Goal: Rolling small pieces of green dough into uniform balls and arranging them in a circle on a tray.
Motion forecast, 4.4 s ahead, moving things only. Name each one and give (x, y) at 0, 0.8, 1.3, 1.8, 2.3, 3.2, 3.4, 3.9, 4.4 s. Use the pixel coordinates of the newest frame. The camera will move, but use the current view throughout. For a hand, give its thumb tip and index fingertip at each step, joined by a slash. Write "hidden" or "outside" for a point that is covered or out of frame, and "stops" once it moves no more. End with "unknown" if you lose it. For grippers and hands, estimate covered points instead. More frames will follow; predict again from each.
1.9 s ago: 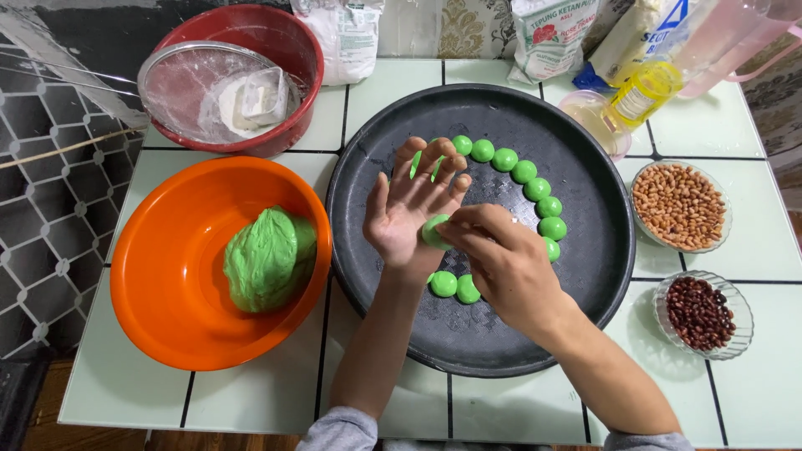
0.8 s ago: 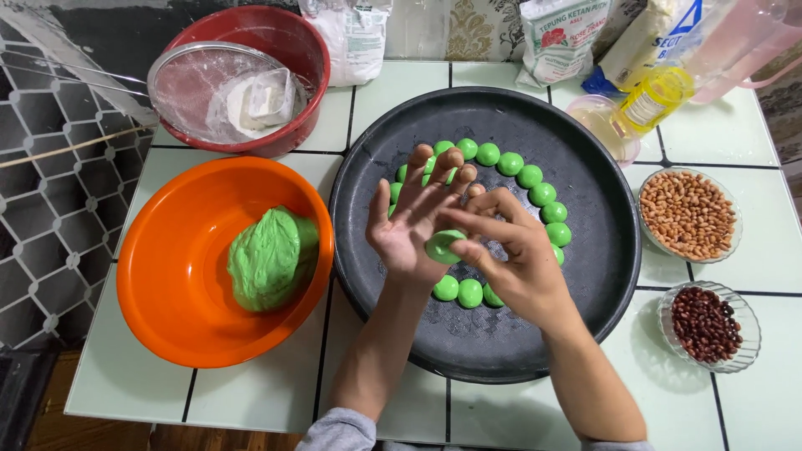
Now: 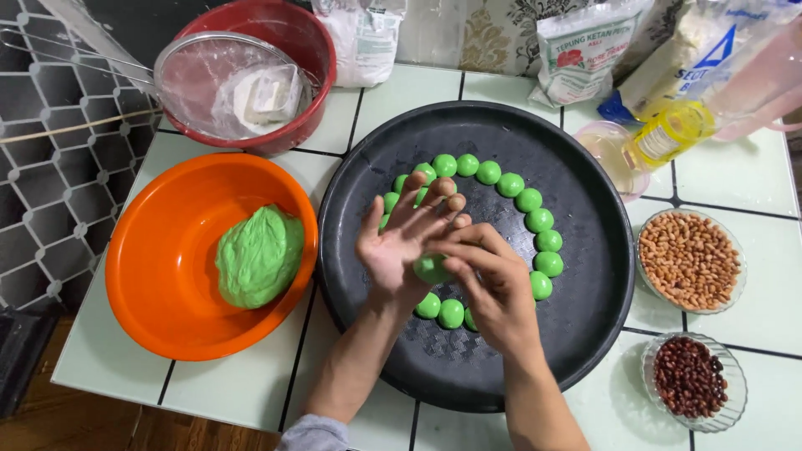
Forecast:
left hand: (377, 197)/(421, 176) (361, 220)/(399, 193) (375, 252)/(400, 206) (399, 211)/(462, 180) (426, 274)/(473, 201) (360, 268)/(443, 221) (323, 257)/(415, 189) (334, 257)/(413, 183) (386, 247)/(466, 191)
right hand: (439, 261)/(429, 246) (444, 253)/(430, 239) (436, 257)/(444, 231) (477, 273)/(473, 214) (397, 272)/(454, 181) (377, 355)/(421, 247) (370, 371)/(403, 260) (343, 399)/(369, 296) (366, 410)/(414, 329)

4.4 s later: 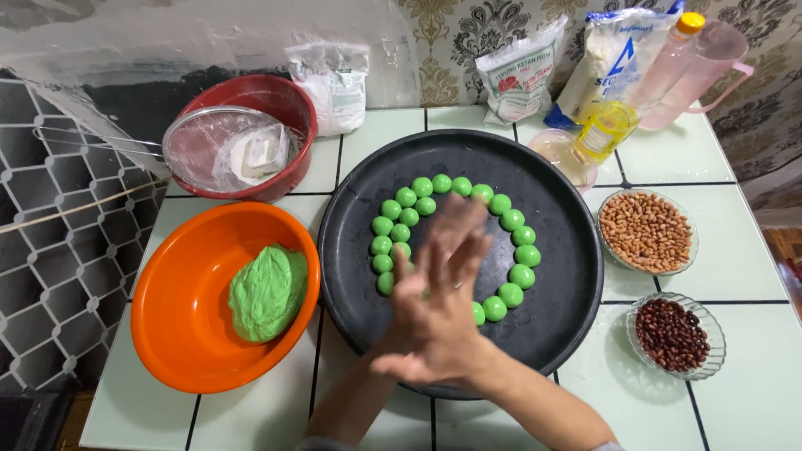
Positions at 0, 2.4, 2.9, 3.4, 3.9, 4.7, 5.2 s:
small green dough ball: hidden (426, 277) (402, 271) (401, 277) (410, 273) (424, 267) (400, 264)
left hand: (382, 244)/(438, 193) (346, 257)/(399, 193) (331, 236)/(369, 163) (339, 246)/(376, 169) (373, 234)/(411, 181) (346, 239)/(408, 175) (351, 218)/(401, 187)
right hand: (384, 370)/(409, 285) (402, 288)/(431, 205) (388, 289)/(399, 210) (383, 301)/(403, 219) (391, 321)/(412, 230) (413, 274)/(432, 208) (451, 256)/(441, 253)

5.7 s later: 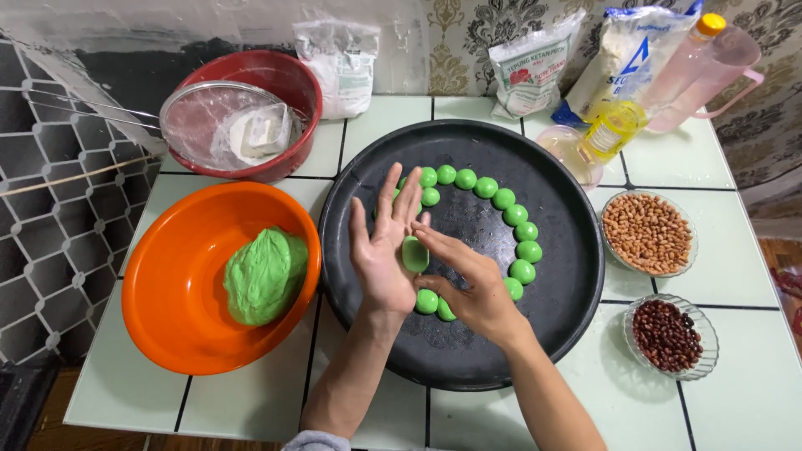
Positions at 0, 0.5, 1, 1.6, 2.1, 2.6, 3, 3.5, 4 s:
small green dough ball: (415, 254) (423, 239) (429, 263) (408, 272) hidden hidden hidden hidden hidden
left hand: (354, 203)/(395, 162) (353, 210)/(388, 170) (370, 208)/(426, 170) (339, 208)/(402, 167) (343, 214)/(402, 160) (453, 214)/(466, 186) (369, 228)/(432, 190) (360, 218)/(420, 171) (392, 246)/(442, 205)
right hand: (417, 277)/(418, 231) (420, 258)/(431, 222) (433, 216)/(435, 156) (369, 280)/(378, 201) (373, 317)/(376, 228) (370, 319)/(374, 237) (369, 312)/(373, 235) (381, 295)/(395, 211) (423, 230)/(448, 164)

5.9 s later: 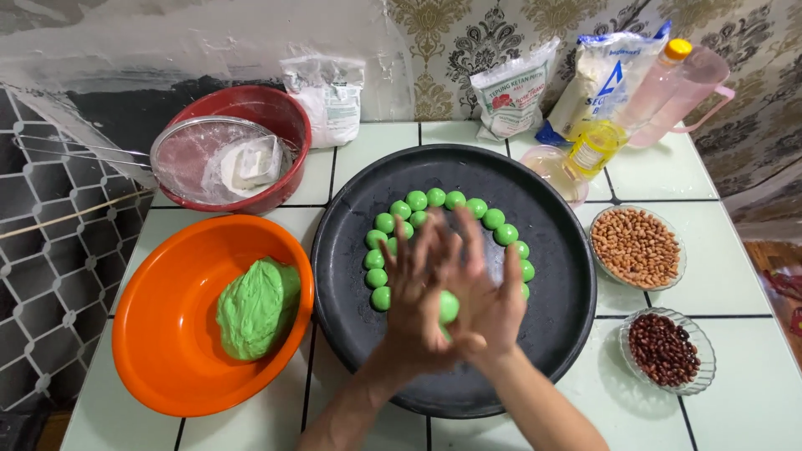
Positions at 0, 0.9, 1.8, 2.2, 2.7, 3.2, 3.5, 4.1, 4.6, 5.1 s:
small green dough ball: (446, 307) (435, 306) (430, 326) hidden hidden hidden hidden hidden hidden (409, 301)
left hand: (483, 352)/(458, 245) (393, 330)/(407, 223) (403, 293)/(433, 236) (396, 282)/(441, 241) (381, 279)/(428, 250) (394, 282)/(440, 244) (364, 271)/(422, 228) (382, 279)/(442, 248) (362, 275)/(419, 237) (342, 263)/(399, 218)
right hand: (505, 250)/(453, 212) (493, 278)/(476, 201) (449, 316)/(459, 233) (399, 346)/(402, 266) (400, 323)/(419, 251) (399, 320)/(418, 248) (374, 370)/(395, 287) (391, 305)/(408, 237) (396, 293)/(412, 224) (382, 303)/(407, 240)

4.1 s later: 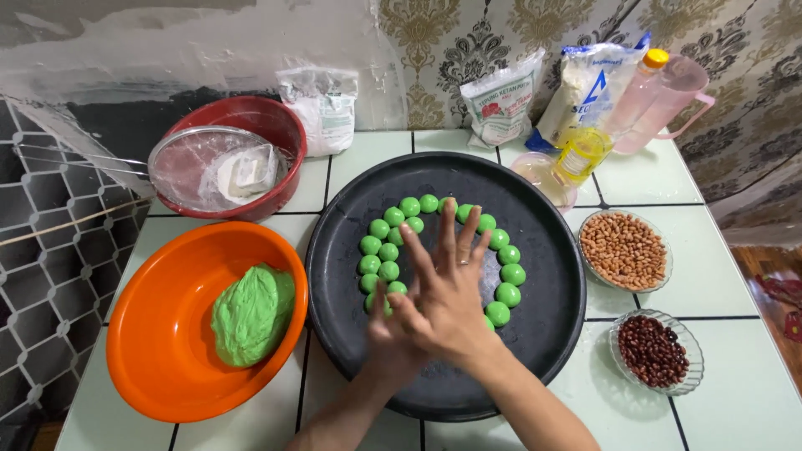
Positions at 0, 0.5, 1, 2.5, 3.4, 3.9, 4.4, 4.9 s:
small green dough ball: hidden hidden (401, 294) (423, 296) (412, 305) stops
left hand: (375, 274)/(433, 243) (356, 270)/(411, 233) (336, 258)/(391, 215) (346, 257)/(381, 221) (306, 239)/(316, 216) (300, 239)/(308, 216) stops
right hand: (383, 297)/(399, 230) (388, 287)/(403, 218) (374, 296)/(398, 233) (413, 313)/(415, 277) (411, 319)/(404, 291) (414, 306)/(410, 293) (410, 316)/(415, 293) (410, 317)/(415, 291)

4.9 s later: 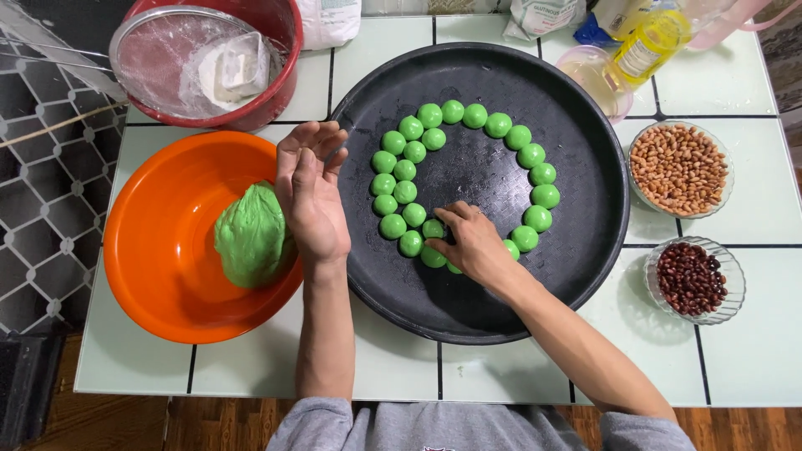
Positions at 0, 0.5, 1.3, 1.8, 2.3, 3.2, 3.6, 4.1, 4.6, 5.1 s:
large lump of green dough: (253, 234) (253, 234) (255, 245) (255, 229) (247, 237) (229, 241) (222, 251) (230, 255) (240, 252) (241, 256)
left hand: (304, 153)/(313, 127) (232, 192)/(232, 151) (246, 235)/(245, 231) (272, 273)/(254, 202) (238, 245)/(243, 227) (174, 251)/(192, 243) (169, 251)/(180, 234) (236, 270)/(223, 238) (207, 239)/(218, 230) (213, 240)/(184, 255)
right hand: (429, 242)/(435, 214) (428, 225)/(421, 207) (270, 196)/(235, 181) (272, 196)/(251, 192) (266, 221)/(232, 204) (259, 234)/(241, 214) (263, 234)/(247, 219) (252, 272)/(220, 225) (215, 268)/(233, 254) (223, 256)/(232, 243)

